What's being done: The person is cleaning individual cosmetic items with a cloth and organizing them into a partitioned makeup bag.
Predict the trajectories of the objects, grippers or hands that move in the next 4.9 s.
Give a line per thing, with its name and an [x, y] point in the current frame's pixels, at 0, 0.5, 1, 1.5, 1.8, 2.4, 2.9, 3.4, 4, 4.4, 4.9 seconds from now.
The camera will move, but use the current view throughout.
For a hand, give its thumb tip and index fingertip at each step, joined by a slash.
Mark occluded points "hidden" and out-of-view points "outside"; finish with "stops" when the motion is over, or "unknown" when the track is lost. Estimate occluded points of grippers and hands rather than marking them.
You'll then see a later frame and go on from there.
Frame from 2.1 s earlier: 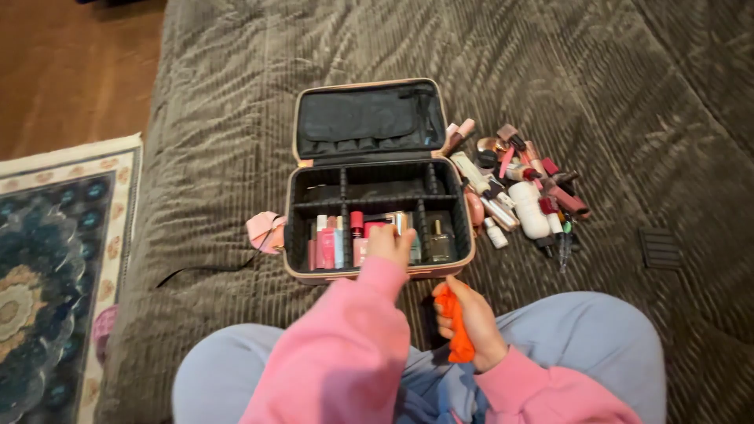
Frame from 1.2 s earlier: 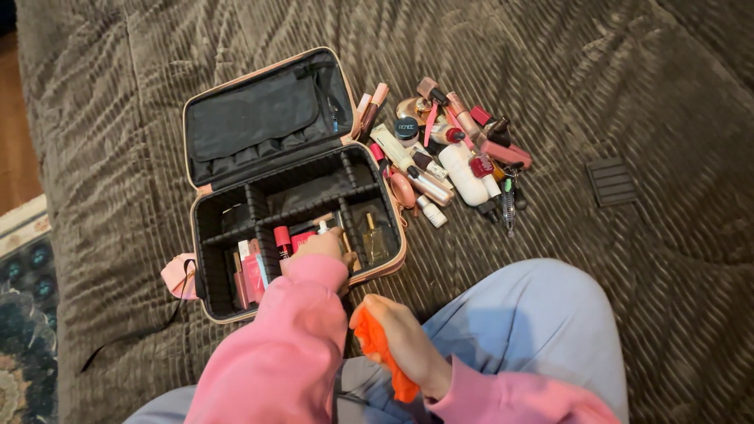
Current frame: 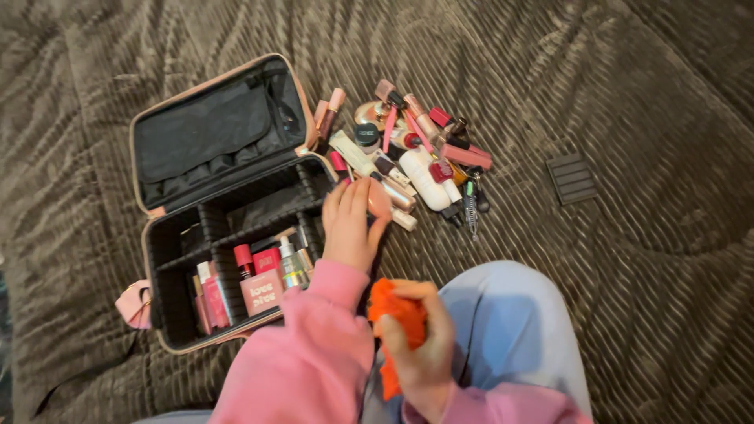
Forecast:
orange cloth: [397, 324] [346, 390] [300, 416] outside outside outside outside outside [350, 358] [352, 350] [352, 340]
pink oval compact: [377, 198] [320, 401] [278, 403] [248, 405] [234, 415] [238, 409] [245, 409] [260, 387] [228, 314] [274, 269] [258, 260]
left hand: [385, 217]/[366, 179] [308, 397]/[305, 346] [255, 397]/[299, 352] [225, 388]/[258, 359] [209, 396]/[233, 373] [215, 399]/[237, 353] [222, 399]/[251, 360] [228, 379]/[274, 344] [202, 316]/[219, 310] [266, 267]/[257, 263] [251, 260]/[247, 253]
right hand: [386, 316]/[396, 300] [332, 377]/[325, 366] [287, 398]/[282, 390] outside outside outside outside outside [333, 340]/[332, 337] [337, 332]/[334, 330] [339, 323]/[337, 320]

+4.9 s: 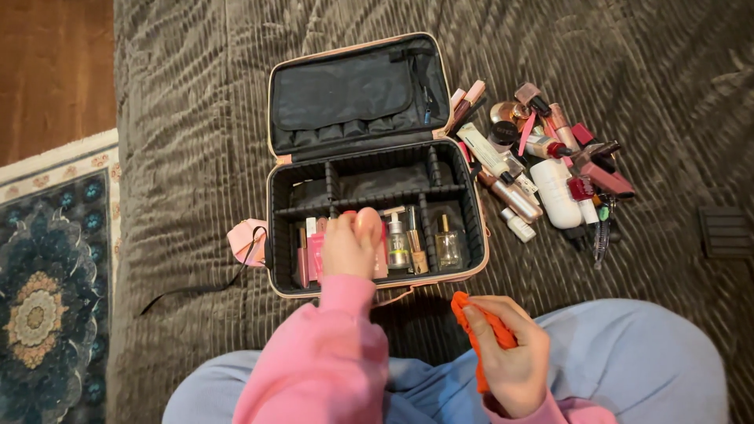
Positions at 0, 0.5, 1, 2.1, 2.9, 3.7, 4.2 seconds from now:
orange cloth: [483, 330] [484, 328] [498, 323] [540, 309] [494, 396] outside outside
cream squeeze tube: [482, 150] [482, 150] [482, 150] [476, 138] [428, 353] [355, 346] [351, 363]
left hand: [364, 226]/[357, 218] [354, 236]/[371, 218] [395, 227]/[401, 218] [487, 176]/[503, 158] [380, 288]/[403, 286] [317, 305]/[349, 286] [310, 300]/[333, 298]
right hand: [472, 310]/[467, 306] [472, 307]/[467, 304] [504, 295]/[513, 300] [541, 286]/[537, 282] [479, 401]/[482, 393] outside outside

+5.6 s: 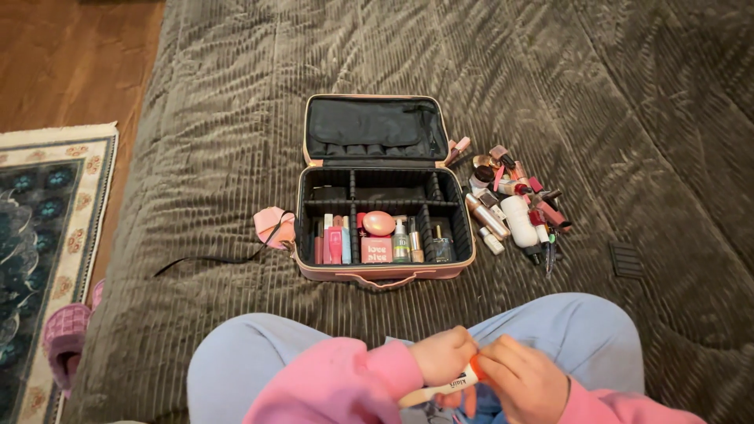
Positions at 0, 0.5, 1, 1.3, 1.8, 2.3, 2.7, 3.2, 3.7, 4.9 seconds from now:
orange cloth: [476, 370] [489, 387] [502, 313] [485, 293] [479, 288] [476, 294] [482, 291] [499, 285] [524, 269] hidden
cream squeeze tube: [442, 387] [398, 337] [426, 270] [392, 196] [402, 195] [398, 189] [391, 190] [382, 191] stops
dark purple nail polish with white cap: [492, 205] [492, 205] [492, 205] [492, 205] [492, 205] [492, 205] [492, 205] [498, 200] [505, 195] [455, 314]
left hand: [471, 351]/[469, 367] [476, 361]/[484, 341] [439, 283]/[449, 272] [397, 203]/[396, 188] [387, 195]/[395, 195] [386, 186]/[390, 187] [425, 181]/[418, 183] [485, 200]/[489, 198] [505, 206]/[505, 187] [451, 286]/[441, 323]
right hand: [484, 377]/[476, 362] [475, 365]/[483, 364] [477, 280]/[461, 289] [470, 262]/[469, 265] [466, 259]/[464, 267] [463, 266]/[462, 274] [469, 265]/[475, 271] [486, 267]/[496, 268] [535, 245]/[536, 254] [471, 287]/[473, 317]

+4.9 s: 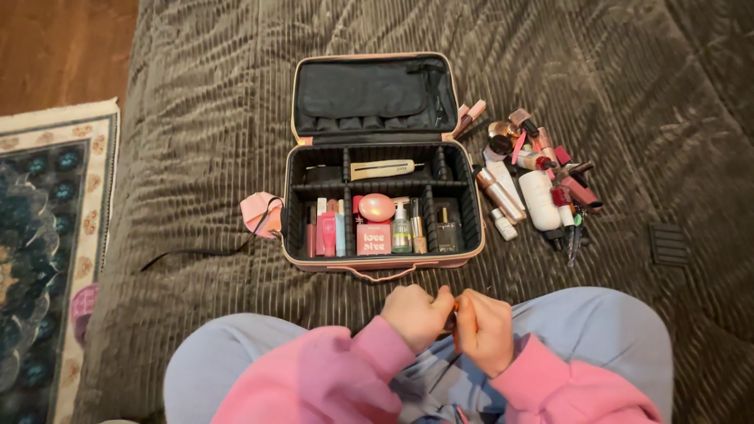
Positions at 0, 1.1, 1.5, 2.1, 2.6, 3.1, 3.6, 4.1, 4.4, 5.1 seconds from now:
orange cloth: hidden [453, 305] [457, 321] [473, 288] [473, 304] [494, 285] [480, 279] [464, 310] [458, 306] [450, 295]
dark purple nail polish with white cap: [450, 322] [425, 295] [437, 309] [443, 254] [476, 274] [468, 270] [460, 262] [458, 270] [445, 265] [305, 157]
left hand: [447, 289]/[435, 329] [423, 276]/[409, 311] [435, 285]/[431, 328] [415, 240]/[442, 288] [456, 287]/[457, 307] [466, 282]/[473, 283] [456, 269]/[455, 291] [454, 285]/[436, 311] [447, 288]/[433, 297] [312, 168]/[302, 145]
right hand: [466, 299]/[468, 331] [456, 309]/[446, 280] [456, 285]/[467, 313] [493, 243]/[465, 275] [476, 279]/[472, 289] [510, 239]/[483, 266] [486, 247]/[474, 254] [440, 301]/[446, 289] [435, 297]/[432, 289] [428, 282]/[438, 295]

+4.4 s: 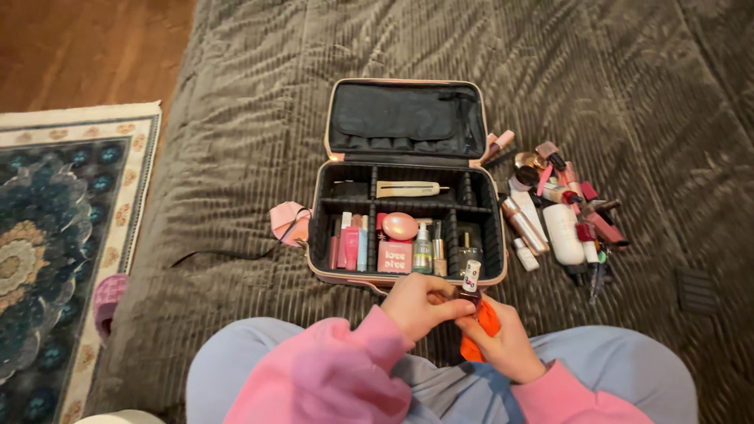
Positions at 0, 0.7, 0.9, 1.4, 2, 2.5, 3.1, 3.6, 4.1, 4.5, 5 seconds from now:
orange cloth: [481, 327] [472, 316] [472, 313] [471, 317] [469, 317] [457, 314] [495, 309] [568, 308] [574, 293] [585, 292] [483, 364]
dark purple nail polish with white cap: [470, 285] [340, 170] [338, 174] stops
red nail polish with white cap: [587, 239] [587, 239] [587, 239] [587, 239] [587, 239] [587, 239] [587, 239] [587, 239] [581, 247] [549, 247] [460, 338]
left hand: [471, 308]/[457, 316] [345, 180]/[338, 158] [339, 173]/[330, 174] [337, 176]/[323, 168] [332, 175]/[328, 174] [319, 161]/[320, 151] [462, 262]/[466, 259] [573, 267]/[577, 252] [562, 243]/[590, 236] [542, 250]/[533, 247] [460, 309]/[468, 333]
right hand: [458, 317]/[455, 308] [451, 301]/[460, 315] [452, 296]/[458, 311] [453, 302]/[459, 313] [451, 302]/[460, 314] [437, 304]/[443, 310] [481, 299]/[475, 289] [576, 298]/[550, 287] [583, 285]/[561, 280] [613, 290]/[597, 273] [473, 362]/[482, 348]

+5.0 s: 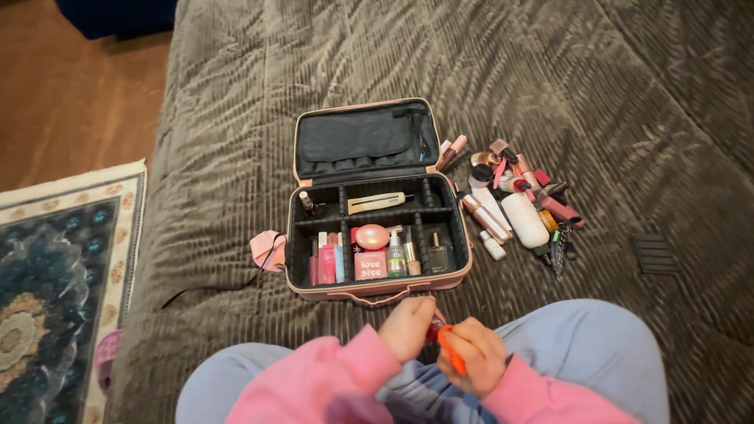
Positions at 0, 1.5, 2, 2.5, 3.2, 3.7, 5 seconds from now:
orange cloth: [450, 347] [454, 318] [455, 341] [462, 343] [460, 343] [459, 343] [444, 303]
red nail polish with white cap: [435, 330] [435, 322] [440, 313] [444, 304] [443, 300] [442, 301] [427, 299]
left hand: [431, 303]/[442, 324] [418, 306]/[424, 321] [439, 296]/[430, 303] [450, 289]/[437, 295] [444, 288]/[433, 294] [445, 290]/[432, 295] [413, 277]/[413, 292]
right hand: [443, 348]/[446, 333] [447, 318]/[450, 314] [433, 313]/[437, 317] [439, 306]/[440, 311] [439, 297]/[437, 306] [441, 292]/[436, 303] [435, 295]/[435, 302]

